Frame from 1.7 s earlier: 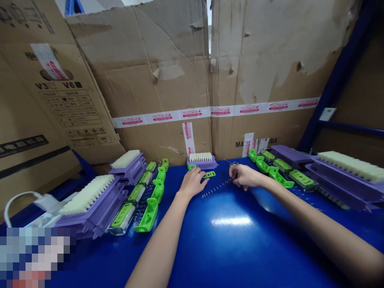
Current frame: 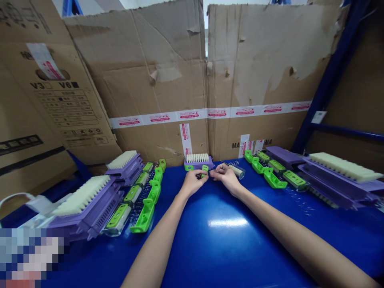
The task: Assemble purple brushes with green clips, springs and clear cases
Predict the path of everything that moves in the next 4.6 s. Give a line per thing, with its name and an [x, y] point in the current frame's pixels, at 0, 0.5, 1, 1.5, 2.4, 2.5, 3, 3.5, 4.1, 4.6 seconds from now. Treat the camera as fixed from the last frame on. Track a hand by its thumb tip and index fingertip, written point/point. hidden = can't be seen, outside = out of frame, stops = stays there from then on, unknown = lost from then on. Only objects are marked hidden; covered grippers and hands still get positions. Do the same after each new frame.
left hand: [207, 176]/[209, 174] [209, 177]/[210, 176] [209, 177]/[208, 177] [208, 175]/[205, 173] [206, 176]/[205, 164] [205, 176]/[205, 164] [206, 175]/[207, 167] stops
right hand: [209, 172]/[217, 170] [208, 173]/[214, 172] [209, 174]/[215, 171] [209, 175]/[214, 171] [207, 177]/[211, 173] [207, 177]/[211, 173] [208, 178]/[206, 174] [207, 179]/[208, 175] [207, 179]/[204, 176] [206, 178]/[206, 179]

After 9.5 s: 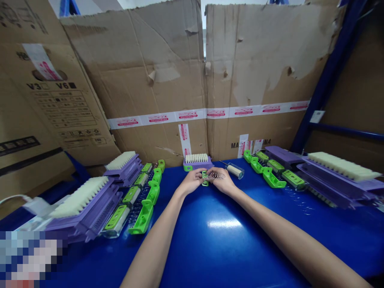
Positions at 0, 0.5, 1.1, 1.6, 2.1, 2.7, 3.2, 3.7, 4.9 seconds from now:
flat green clip plate: [205, 178] [205, 177] [205, 175] [204, 176] [205, 172] [202, 178] [197, 177] [197, 176] [227, 169]
metal coil spring: [216, 175] [212, 175] [209, 177] [212, 176] [215, 173] [203, 170] [206, 175] [199, 168] [217, 166]
left hand: [206, 181]/[208, 171] [206, 186]/[209, 171] [209, 184]/[209, 169] [207, 186]/[206, 168] [205, 180]/[204, 167] [208, 179]/[197, 175] [204, 177]/[199, 176] [206, 173]/[200, 179] [200, 174]/[191, 167]
right hand: [207, 179]/[205, 176] [209, 180]/[204, 176] [209, 179]/[203, 176] [206, 179]/[203, 175] [207, 175]/[207, 173] [211, 173]/[208, 171] [230, 164]/[228, 166] [217, 172]/[216, 164] [225, 165]/[224, 159]

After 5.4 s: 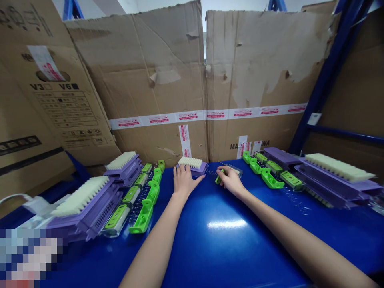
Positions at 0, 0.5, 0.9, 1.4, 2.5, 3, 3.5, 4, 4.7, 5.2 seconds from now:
flat green clip plate: [220, 176] [218, 177] [214, 177] [212, 180] [210, 181] [209, 175] [214, 172] [215, 171] [208, 172] [205, 173]
purple brush with white bristles: [192, 165] [192, 164] [192, 165] [193, 164] [203, 165] [202, 163] [206, 164] stops
left hand: [203, 175]/[189, 168] [203, 177]/[203, 168] [203, 177]/[201, 169] [202, 176]/[203, 171] [197, 175]/[199, 169] [195, 170]/[197, 165] [203, 175]/[202, 164] [200, 172]/[201, 164] stops
right hand: [217, 170]/[215, 169] [215, 171]/[214, 170] [212, 176]/[212, 171] [210, 182]/[209, 174] [214, 180]/[207, 173] [209, 180]/[205, 168] [214, 174]/[210, 161] [213, 174]/[212, 159] [210, 176]/[205, 167] [211, 176]/[200, 169]

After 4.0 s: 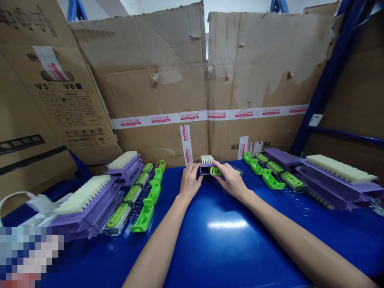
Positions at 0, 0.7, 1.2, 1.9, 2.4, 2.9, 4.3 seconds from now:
flat green clip plate: [216, 171] [209, 172] [206, 173] [204, 176] [206, 173] [206, 174] [209, 171]
right hand: [214, 174]/[213, 159] [211, 176]/[206, 167] [212, 176]/[201, 169] [211, 177]/[199, 172] [213, 176]/[201, 168] [212, 176]/[202, 170] [215, 171]/[211, 164]

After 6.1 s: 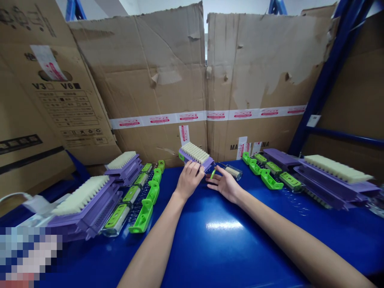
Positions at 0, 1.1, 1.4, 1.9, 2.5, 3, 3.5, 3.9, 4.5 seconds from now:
flat green clip plate: [213, 174] [207, 176] [208, 173] [208, 174] [206, 175] [206, 172] stops
purple brush with white bristles: [196, 156] [201, 163] [200, 162] [201, 162] [199, 163] [203, 163] stops
left hand: [199, 172]/[206, 169] [198, 173]/[200, 165] stops
right hand: [216, 167]/[212, 169] [207, 176]/[204, 165] [208, 174]/[208, 164] [217, 179]/[202, 172] [209, 176]/[206, 169] [210, 174]/[202, 165] [210, 174]/[205, 168] stops

